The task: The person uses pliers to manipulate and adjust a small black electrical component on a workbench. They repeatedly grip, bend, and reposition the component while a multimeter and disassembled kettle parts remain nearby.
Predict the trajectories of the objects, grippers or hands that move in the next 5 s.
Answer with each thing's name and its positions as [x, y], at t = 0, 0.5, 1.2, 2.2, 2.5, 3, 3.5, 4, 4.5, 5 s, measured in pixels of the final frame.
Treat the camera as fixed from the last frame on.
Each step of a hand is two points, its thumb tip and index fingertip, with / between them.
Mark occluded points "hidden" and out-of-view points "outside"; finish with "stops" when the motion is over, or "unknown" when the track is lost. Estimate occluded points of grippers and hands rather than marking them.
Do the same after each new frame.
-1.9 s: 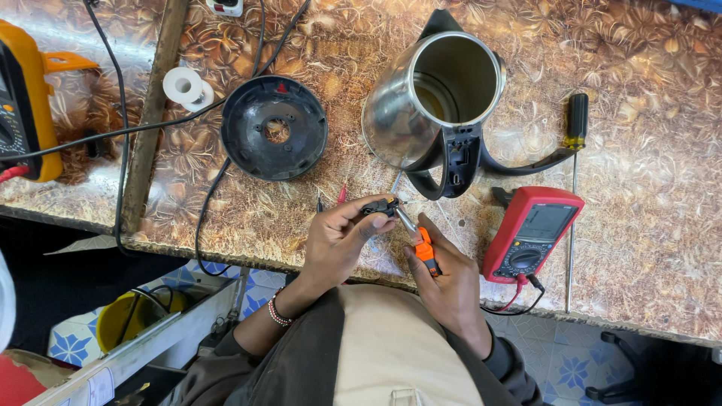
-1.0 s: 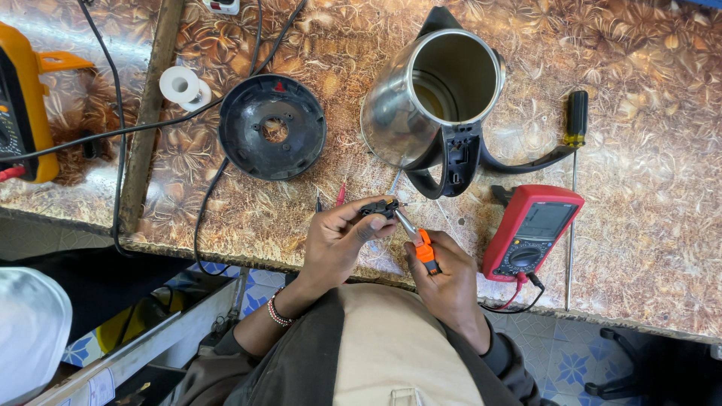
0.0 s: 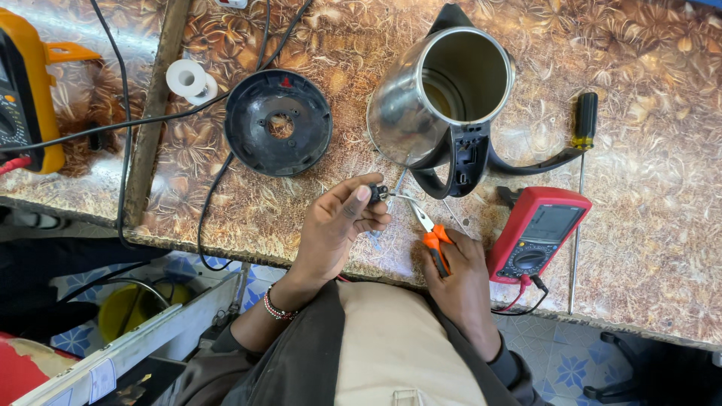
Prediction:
small black electrical switch: [376, 193] [422, 232] [454, 228] [511, 193] [513, 193] [495, 198] [465, 216] [459, 226] [462, 223] [441, 232]
left hand: [365, 195]/[380, 181] [428, 248]/[426, 215] [454, 234]/[454, 210] [525, 203]/[518, 172] [530, 201]/[526, 168] [507, 210]/[496, 180] [474, 231]/[460, 205] [454, 225]/[466, 230] [458, 226]/[459, 229] [445, 241]/[451, 229]
right hand: [425, 249]/[437, 247] [470, 265]/[485, 245] [470, 246]/[474, 241] [514, 213]/[521, 207] [518, 211]/[521, 208] [511, 210]/[514, 207] [494, 222]/[494, 216] [479, 234]/[481, 226] [486, 225]/[482, 225] [507, 240]/[510, 224]

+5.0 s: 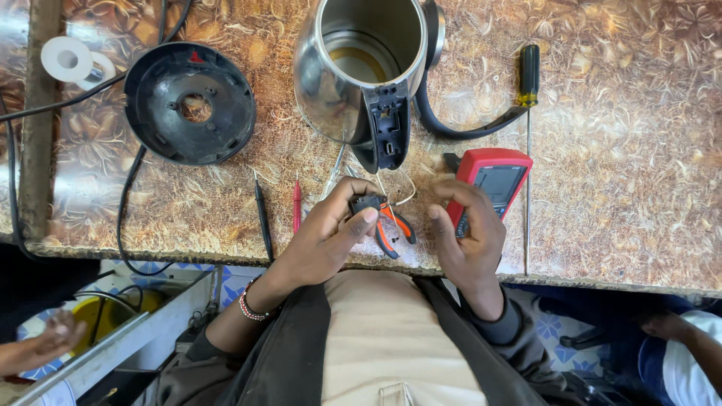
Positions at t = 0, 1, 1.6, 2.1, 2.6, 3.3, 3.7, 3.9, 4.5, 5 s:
small black electrical switch: [367, 204] [390, 226] [387, 216] [398, 207] [399, 203] [398, 200] [387, 201] [382, 202] [392, 208] [407, 200]
orange-handled needle-nose pliers: [385, 215] [385, 215] [385, 215] [385, 215] [385, 215] [385, 215] [385, 215] [398, 224] [479, 266] [463, 234]
left hand: [368, 213]/[379, 200] [379, 219]/[399, 220] [380, 204]/[391, 232] [386, 205]/[404, 236] [391, 195]/[406, 228] [386, 196]/[397, 222] [374, 193]/[404, 196] [376, 197]/[403, 196] [392, 187]/[416, 196] [404, 181]/[424, 195]
right hand: [436, 206]/[439, 188] [413, 220]/[410, 214] [406, 208]/[401, 210] [424, 198]/[419, 197] [420, 198]/[416, 197] [418, 200]/[418, 200] [372, 243]/[391, 217] [390, 251]/[395, 218] [502, 288]/[482, 286] [451, 247]/[461, 244]

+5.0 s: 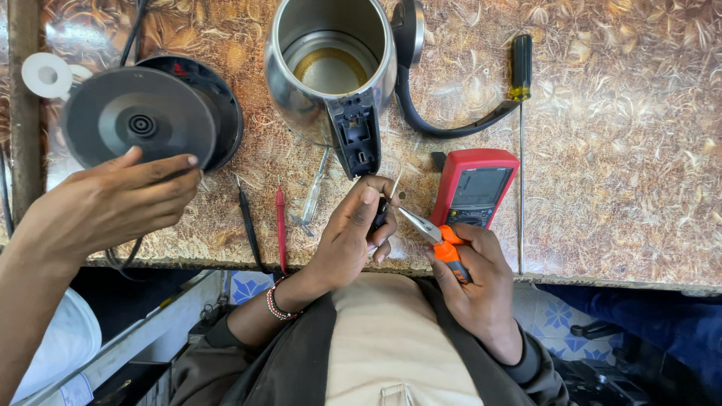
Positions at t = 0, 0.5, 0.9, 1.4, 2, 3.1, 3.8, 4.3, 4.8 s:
small black electrical switch: [379, 212] [385, 211] [385, 212] [388, 216] [387, 221] [358, 220] [330, 230] [348, 221] [338, 215]
orange-handled needle-nose pliers: [444, 241] [440, 241] [439, 246] [436, 254] [433, 252] [420, 248] [366, 229] stops
left hand: [374, 194]/[399, 206] [378, 197]/[397, 199] [381, 198]/[399, 199] [383, 200]/[402, 211] [383, 199]/[406, 209] [368, 234]/[376, 214] [346, 238]/[355, 208] [335, 213]/[361, 216] [342, 210]/[361, 202]
right hand: [432, 255]/[443, 250] [433, 254]/[440, 243] [433, 258]/[439, 249] [424, 267]/[428, 286] [421, 262]/[432, 271] [416, 266]/[413, 273] [375, 245]/[382, 225] [368, 226]/[371, 218] [365, 219]/[363, 218]

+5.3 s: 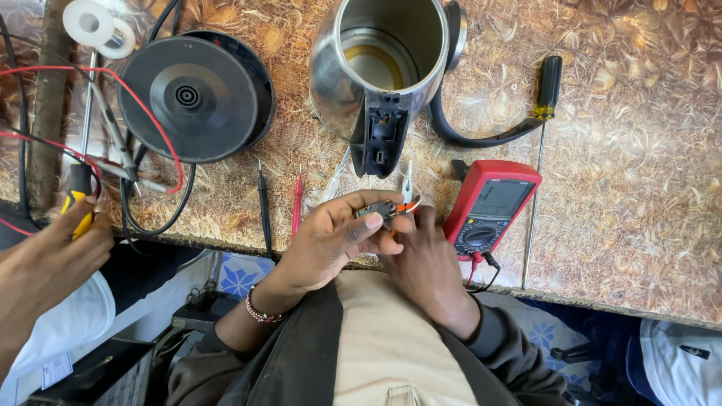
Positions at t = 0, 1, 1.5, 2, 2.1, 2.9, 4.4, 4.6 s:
small black electrical switch: [378, 211] [420, 220] [430, 214] [431, 214] [431, 215] [430, 212] [417, 214] [408, 216]
orange-handled needle-nose pliers: [405, 208] [475, 269] [476, 261] [478, 260] [477, 260] [472, 261] [475, 247] [466, 246]
left hand: [377, 220]/[399, 199] [419, 209]/[440, 217] [435, 224]/[447, 213] [440, 226]/[448, 209] [439, 227]/[449, 209] [437, 226]/[444, 208] [409, 217]/[433, 204] [404, 214]/[429, 200]
right hand: [386, 250]/[406, 227] [460, 277]/[468, 272] [462, 273]/[465, 257] [464, 270]/[466, 256] [464, 271]/[466, 257] [463, 269]/[471, 261] [457, 252]/[463, 256] [451, 250]/[455, 250]

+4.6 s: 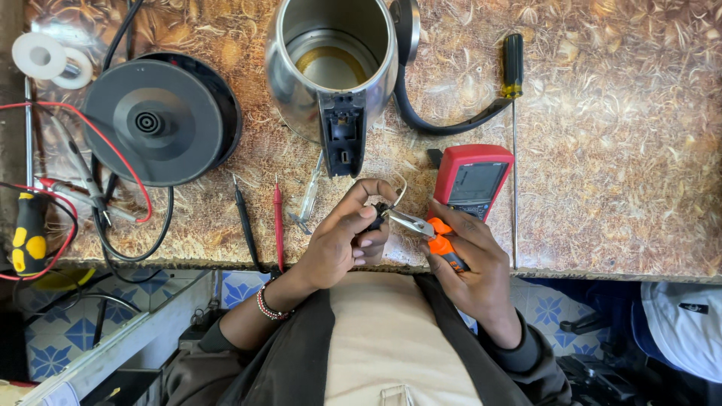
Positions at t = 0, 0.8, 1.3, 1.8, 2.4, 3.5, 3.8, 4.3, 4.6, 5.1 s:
small black electrical switch: [377, 214] [375, 214] [376, 210] [375, 211] [386, 201] [393, 207] [393, 208] [387, 204] [368, 208] [343, 206]
orange-handled needle-nose pliers: [438, 236] [426, 243] [430, 245] [431, 242] [450, 242] [453, 240] [453, 243] [453, 235] [416, 253] [385, 203]
left hand: [371, 213]/[397, 196] [374, 210]/[396, 202] [374, 209]/[395, 202] [373, 207]/[398, 197] [397, 213]/[405, 186] [399, 216]/[401, 188] [402, 218]/[401, 189] [390, 214]/[396, 184] [356, 216]/[379, 184] [327, 202]/[362, 189]
right hand: [425, 242]/[430, 241] [409, 252]/[427, 262] [417, 249]/[427, 255] [417, 250]/[430, 258] [440, 247]/[445, 241] [452, 245]/[457, 242] [451, 242]/[458, 245] [446, 234]/[457, 238] [412, 281]/[419, 278] [371, 255]/[383, 225]

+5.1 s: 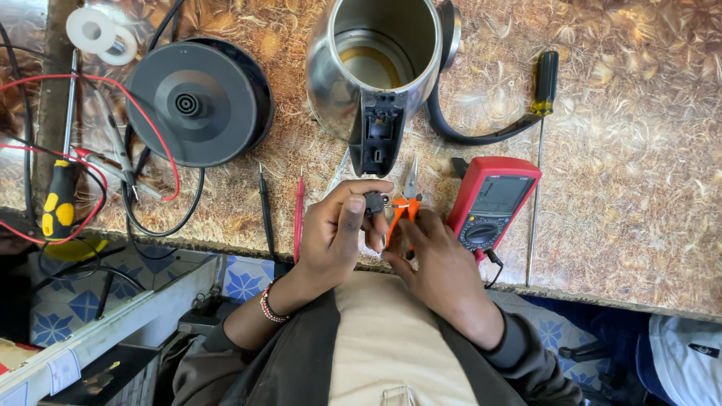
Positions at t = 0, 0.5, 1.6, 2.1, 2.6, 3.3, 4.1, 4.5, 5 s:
small black electrical switch: [373, 203] [364, 201] [366, 200] [368, 201] [369, 202] [348, 209] [357, 216] [370, 203] [369, 202]
left hand: [359, 197]/[393, 188] [345, 179]/[384, 195] [377, 199]/[387, 210] [372, 198]/[387, 208] [379, 200]/[386, 211] [357, 211]/[368, 193] [359, 232]/[358, 197] [364, 212]/[365, 178] [364, 213]/[360, 190]
right hand: [389, 255]/[403, 227] [384, 214]/[382, 203] [394, 212]/[393, 209] [395, 216]/[398, 204] [399, 215]/[395, 212] [387, 229]/[395, 192] [356, 261]/[349, 258] [380, 245]/[381, 234] [396, 237]/[414, 230]

